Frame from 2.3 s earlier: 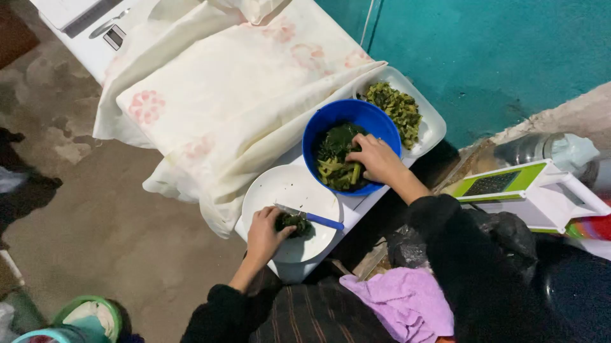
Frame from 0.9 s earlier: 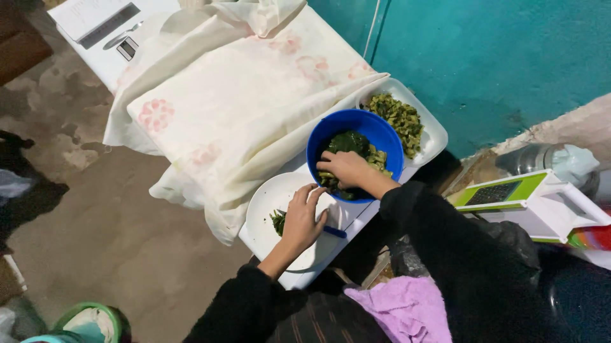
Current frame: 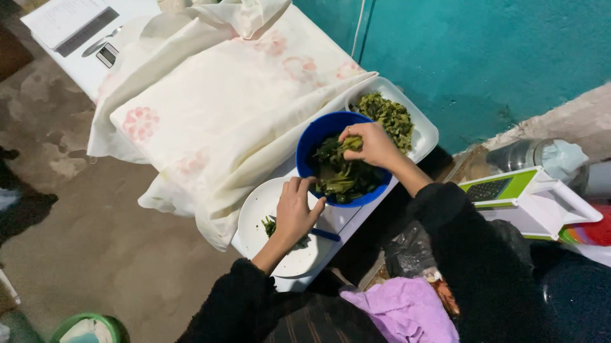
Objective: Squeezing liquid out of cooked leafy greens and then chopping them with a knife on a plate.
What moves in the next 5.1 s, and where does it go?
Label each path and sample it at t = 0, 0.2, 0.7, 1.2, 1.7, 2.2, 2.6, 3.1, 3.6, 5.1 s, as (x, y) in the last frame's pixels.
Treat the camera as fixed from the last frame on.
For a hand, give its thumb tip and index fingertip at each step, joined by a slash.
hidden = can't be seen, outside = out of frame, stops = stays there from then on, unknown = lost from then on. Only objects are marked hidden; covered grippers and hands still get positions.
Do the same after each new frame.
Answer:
bunch of cooked leafy greens with pale stems: (350, 157) (355, 150) (367, 121) (367, 124) (352, 139) (345, 146) (351, 136) (362, 135) (351, 130) (356, 136)
left hand: (324, 202)/(315, 180) (339, 180)/(318, 138) (377, 144)/(371, 104) (363, 161)/(364, 141) (323, 144)/(343, 129) (352, 133)/(339, 133) (373, 137)/(348, 112) (383, 137)/(357, 109) (371, 131)/(350, 108) (370, 135)/(357, 118)
right hand: (345, 155)/(343, 141) (354, 146)/(353, 131) (363, 131)/(360, 113) (377, 111)/(378, 95) (363, 142)/(366, 126) (359, 155)/(359, 157) (371, 142)/(351, 149) (373, 133)/(354, 134) (366, 150)/(356, 151) (365, 138)/(350, 137)

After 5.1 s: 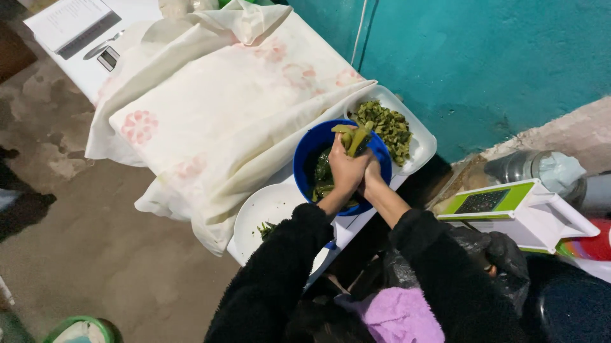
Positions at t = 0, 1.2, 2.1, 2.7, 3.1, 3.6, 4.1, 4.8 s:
bunch of cooked leafy greens with pale stems: (354, 147) (350, 145) (350, 144) (341, 143) (348, 157) (349, 167) stops
left hand: (368, 148)/(355, 130) (368, 145)/(353, 133) (366, 145)/(350, 129) (354, 151)/(346, 137) (356, 177)/(361, 165) (355, 188)/(360, 184) (360, 186)/(365, 175) (350, 188)/(352, 178)
right hand: (363, 148)/(349, 147) (361, 150)/(348, 150) (360, 152)/(349, 154) (365, 146)/(355, 149) (335, 166)/(329, 136) (353, 178)/(334, 150) (358, 173)/(354, 158) (355, 164)/(341, 147)

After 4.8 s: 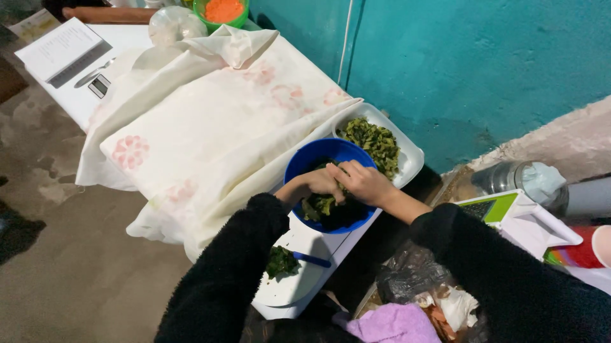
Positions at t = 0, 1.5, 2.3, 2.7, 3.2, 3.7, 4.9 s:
bunch of cooked leafy greens with pale stems: (340, 177) (344, 178) (344, 176) (344, 177) (342, 175) (345, 164) (347, 161)
left hand: (341, 202)/(342, 192) (338, 182)/(335, 180) (339, 178)/(335, 175) (338, 176)/(334, 174) (342, 178)/(338, 171) (350, 180)/(339, 160) (350, 162)/(345, 147)
right hand: (344, 179)/(330, 163) (349, 172)/(351, 172) (349, 170)/(350, 170) (349, 170)/(350, 171) (348, 170)/(349, 169) (350, 183)/(343, 149) (354, 151)/(348, 158)

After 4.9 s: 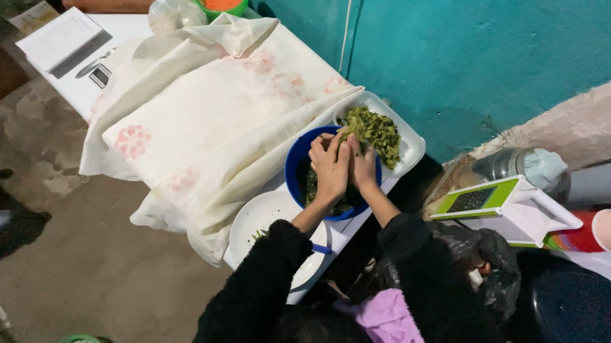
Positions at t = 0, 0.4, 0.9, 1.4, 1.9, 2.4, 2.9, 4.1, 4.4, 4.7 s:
bunch of cooked leafy greens with pale stems: (345, 146) (339, 143) (336, 139) (342, 143) (335, 143) (332, 141) (332, 140) (330, 139) (322, 134) (321, 130)
left hand: (347, 147)/(342, 131) (345, 140)/(340, 129) (343, 133)/(337, 137) (367, 144)/(336, 132) (349, 144)/(338, 136) (348, 140)/(337, 132) (347, 140)/(336, 132) (347, 141)/(336, 134) (337, 130)/(326, 122) (333, 123)/(323, 117)
right hand: (352, 137)/(346, 145) (352, 131)/(341, 150) (351, 125)/(346, 148) (361, 144)/(346, 140) (346, 154)/(348, 159) (338, 155)/(339, 157) (337, 155)/(340, 153) (343, 149)/(339, 156) (354, 126)/(335, 132) (349, 139)/(323, 152)

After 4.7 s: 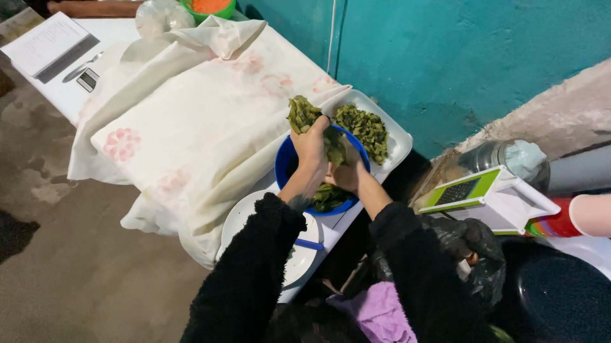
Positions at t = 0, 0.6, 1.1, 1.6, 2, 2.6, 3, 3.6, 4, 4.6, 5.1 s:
bunch of cooked leafy greens with pale stems: (313, 126) (342, 135) (332, 133) (328, 127) (325, 126) (325, 124) (325, 122) (316, 123) (270, 154) (244, 210) (253, 226)
blue-handled knife: (298, 242) (298, 242) (298, 242) (298, 242) (298, 242) (298, 242) (298, 242) (298, 242) (298, 242) (251, 259) (252, 259)
left hand: (325, 118)/(315, 113) (355, 139)/(337, 121) (344, 135)/(331, 121) (344, 126)/(329, 109) (340, 127)/(326, 111) (342, 125)/(328, 113) (341, 123)/(327, 111) (333, 129)/(320, 113) (288, 160)/(279, 148) (251, 224)/(241, 196) (259, 275)/(264, 210)
right hand: (342, 135)/(316, 149) (349, 128)/(328, 127) (334, 133)/(320, 129) (319, 143)/(313, 138) (318, 146)/(318, 142) (320, 145)/(320, 138) (322, 141)/(321, 140) (335, 126)/(322, 136) (324, 169)/(325, 159) (281, 240)/(274, 229) (283, 256)/(277, 241)

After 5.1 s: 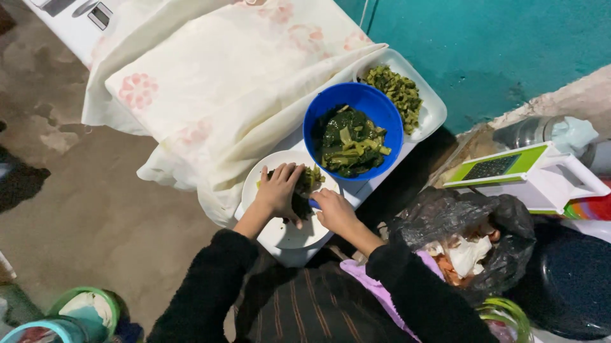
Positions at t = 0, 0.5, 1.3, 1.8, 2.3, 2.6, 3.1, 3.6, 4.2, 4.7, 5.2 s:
bunch of cooked leafy greens with pale stems: (291, 179) (286, 184) (278, 185) (277, 185) (280, 188) stops
blue-handled knife: (309, 201) (334, 194) (324, 192) (317, 186) (316, 187) (318, 193) (307, 187) (318, 192) (304, 181) (308, 188) (302, 180)
left hand: (296, 228)/(303, 164) (308, 214)/(290, 160) (306, 194)/(295, 168) (304, 177)/(303, 173) (302, 185)/(300, 175) (300, 181)/(297, 174) (295, 183)/(291, 175) (296, 184)/(291, 173) (299, 183)/(293, 172) (301, 193)/(286, 168) (300, 187)/(292, 173)
right hand: (320, 212)/(314, 196) (341, 210)/(342, 196) (328, 208)/(325, 188) (323, 208)/(319, 185) (323, 210)/(319, 189) (327, 217)/(323, 193) (319, 211)/(314, 189) (333, 216)/(326, 194) (315, 204)/(309, 182) (320, 209)/(314, 188) (312, 202)/(306, 180)

